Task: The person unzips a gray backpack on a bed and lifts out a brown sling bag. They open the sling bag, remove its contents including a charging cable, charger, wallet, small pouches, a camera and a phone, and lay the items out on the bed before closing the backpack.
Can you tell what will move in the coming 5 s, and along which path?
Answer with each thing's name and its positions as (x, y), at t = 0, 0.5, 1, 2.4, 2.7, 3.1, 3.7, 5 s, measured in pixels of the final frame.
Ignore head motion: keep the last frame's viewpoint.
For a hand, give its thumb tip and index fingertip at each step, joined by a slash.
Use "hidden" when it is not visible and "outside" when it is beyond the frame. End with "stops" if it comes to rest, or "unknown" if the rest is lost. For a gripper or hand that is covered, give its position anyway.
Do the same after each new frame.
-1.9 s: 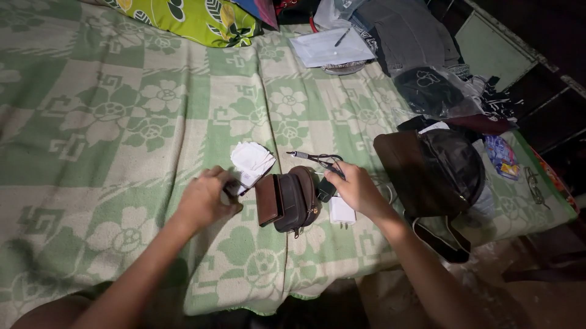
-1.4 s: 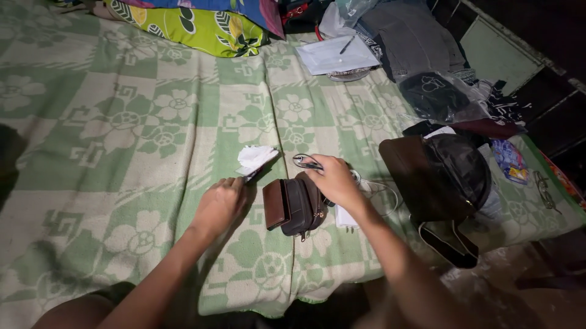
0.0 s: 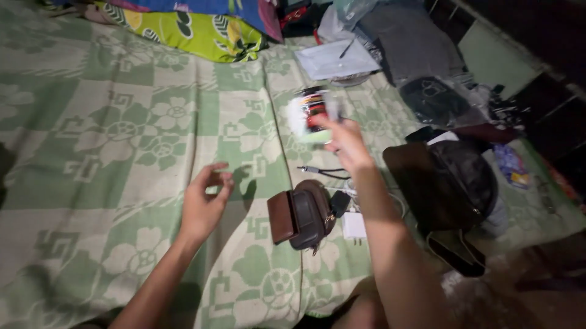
bundle of red and black memory card packs with white papers: (313, 113) (328, 149) stops
short looped black cable: (313, 159) (347, 144) (350, 131) (318, 226) (346, 188) (360, 148) (338, 112) (293, 125)
small black battery case with gray lid: hidden hidden hidden (317, 208) (317, 208) (314, 194) (310, 145) hidden
brown leather wallet: (281, 217) (281, 217) (279, 214) (256, 209) (245, 216) stops
black zippered pouch: (306, 219) (306, 219) (303, 217) (272, 226) (265, 226) stops
brown oval pouch: (320, 203) (320, 203) (317, 200) (289, 212) stops
left hand: (231, 181)/(227, 166) (249, 207)/(254, 198) (280, 252)/(274, 184) (287, 235)/(275, 184) (312, 229)/(302, 191) (314, 212)/(298, 183) (305, 160)/(298, 145) (286, 139)/(289, 137)
right hand: (318, 124)/(320, 126) (331, 154)/(344, 157) (341, 139)/(345, 155) (331, 246)/(323, 226) (333, 210)/(330, 199) (336, 155)/(334, 156) (315, 124)/(323, 131) (292, 129)/(296, 139)

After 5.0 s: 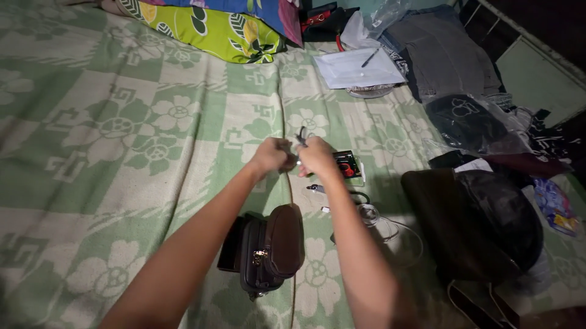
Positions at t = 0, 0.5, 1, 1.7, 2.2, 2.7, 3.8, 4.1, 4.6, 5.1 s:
short looped black cable: (299, 143) (289, 159) (290, 168) stops
black wrist strap with gray end: (335, 193) (335, 193) (329, 177) (274, 173) (277, 171) (286, 163) (275, 175) stops
black charger with white cable: (340, 232) (340, 232) (340, 232) (340, 232) (340, 232) (340, 232) (328, 256) (331, 256) (330, 211) (221, 135)
white charger with cable: (355, 260) (355, 260) (355, 260) (355, 260) (355, 260) (355, 260) (348, 258) (350, 259) (354, 218) (256, 133)
left hand: (290, 155)/(293, 153) (283, 152)/(278, 151) (286, 140)/(286, 139) (273, 146)/(270, 139) (284, 164)/(272, 167) (298, 176)/(281, 167) (335, 270)/(324, 247) (338, 274)/(325, 244) (344, 217)/(337, 194) (240, 138)/(230, 133)
right hand: (298, 145)/(301, 156) (332, 178)/(333, 178) (316, 177)/(318, 168) (286, 151)/(290, 147) (343, 174)/(339, 174) (361, 215)/(361, 206) (330, 236)/(349, 250) (327, 238)/(346, 242) (347, 196)/(346, 193) (259, 133)/(263, 120)

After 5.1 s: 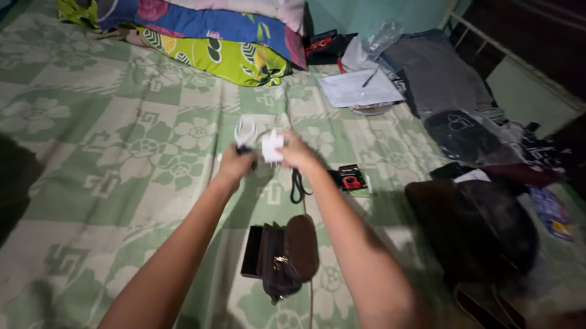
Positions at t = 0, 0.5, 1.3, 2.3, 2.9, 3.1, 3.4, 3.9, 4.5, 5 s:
white charger with cable: (273, 148) (268, 158) (265, 163) stops
brown leather wallet: (255, 251) (255, 251) (255, 251) (255, 251) (255, 251) (269, 249) (261, 254) (290, 254) (336, 260) (327, 260)
black zippered pouch: (277, 262) (277, 262) (274, 263) (359, 247) (367, 264) stops
brown oval pouch: (301, 247) (301, 247) (294, 254) (392, 244) (400, 265) (409, 281) (401, 277) stops
left hand: (259, 153)/(250, 149) (257, 156)/(242, 141) (265, 241)/(260, 216) (340, 250)/(336, 219) (325, 265)/(323, 238) (277, 240)/(260, 226) (257, 246)/(235, 250) (277, 249)/(288, 237) (323, 257)/(327, 253) (325, 258)/(315, 258)
right hand: (276, 148)/(278, 136) (272, 157)/(279, 148) (282, 250)/(287, 219) (380, 249)/(389, 215) (380, 261)/(395, 237) (372, 251)/(380, 235) (311, 256)/(310, 249) (287, 248)/(294, 247) (340, 261)/(347, 269) (338, 286)/(342, 264)

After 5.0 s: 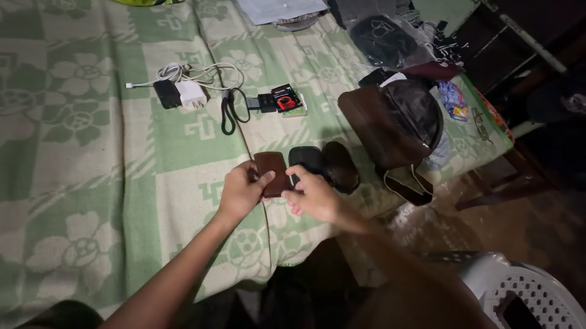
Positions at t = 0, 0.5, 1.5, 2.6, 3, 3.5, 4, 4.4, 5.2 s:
brown leather wallet: (272, 174) (275, 177) (239, 195) stops
right hand: (287, 195)/(288, 177) (308, 180)/(309, 171) outside outside outside outside outside unknown

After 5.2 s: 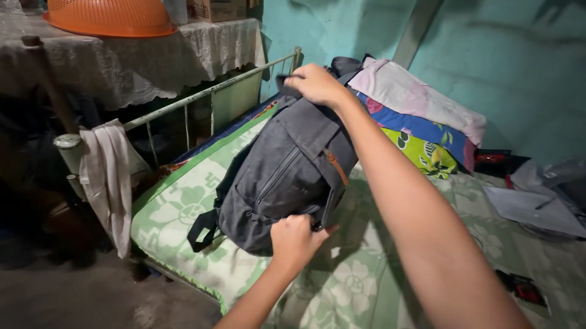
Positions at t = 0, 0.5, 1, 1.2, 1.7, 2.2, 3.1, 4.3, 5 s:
gray backpack with brown straps: (288, 172) (296, 181) (316, 172) (325, 170) (307, 158) (337, 167) (401, 208) (275, 205) (284, 205)
left hand: (336, 228)/(307, 233) (314, 234)/(282, 232) (245, 193)/(253, 205) (253, 203)/(275, 217) (256, 190)/(270, 179) (259, 178)/(276, 164) (312, 180)/(318, 189) (228, 125)/(215, 141) (235, 160)/(236, 149)
right hand: (287, 81)/(296, 88) (307, 69)/(322, 87) (367, 79)/(369, 90) (386, 93)/(388, 99) (318, 148)/(335, 122) (354, 160)/(385, 133) (476, 194)/(482, 204) (327, 205)/(321, 213) (325, 205)/(335, 190)

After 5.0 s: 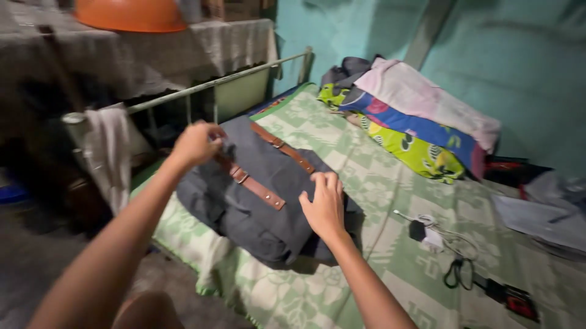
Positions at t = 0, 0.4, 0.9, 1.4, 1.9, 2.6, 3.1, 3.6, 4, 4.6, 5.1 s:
gray backpack with brown straps: (261, 192) (256, 186) (256, 190) (246, 192) (249, 186) (254, 187) (262, 187) (247, 191) (245, 190) (242, 187) (257, 185)
left hand: (220, 146)/(222, 135) (234, 187)/(234, 161) (241, 187)/(238, 165) (244, 173)/(242, 164) (369, 240)/(387, 226) (331, 313)/(357, 288) (283, 197)/(284, 185) (287, 186)/(276, 186) (287, 184)/(278, 184) (279, 174)/(273, 176) (261, 194)/(248, 189)
right hand: (301, 194)/(313, 180) (271, 147)/(277, 131) (261, 137)/(271, 133) (273, 135)/(281, 133) (421, 186)/(419, 192) (410, 243)/(411, 242) (315, 154)/(307, 143) (288, 149)/(280, 145) (286, 153)/(284, 149) (294, 187)/(292, 185) (226, 222)/(231, 222)

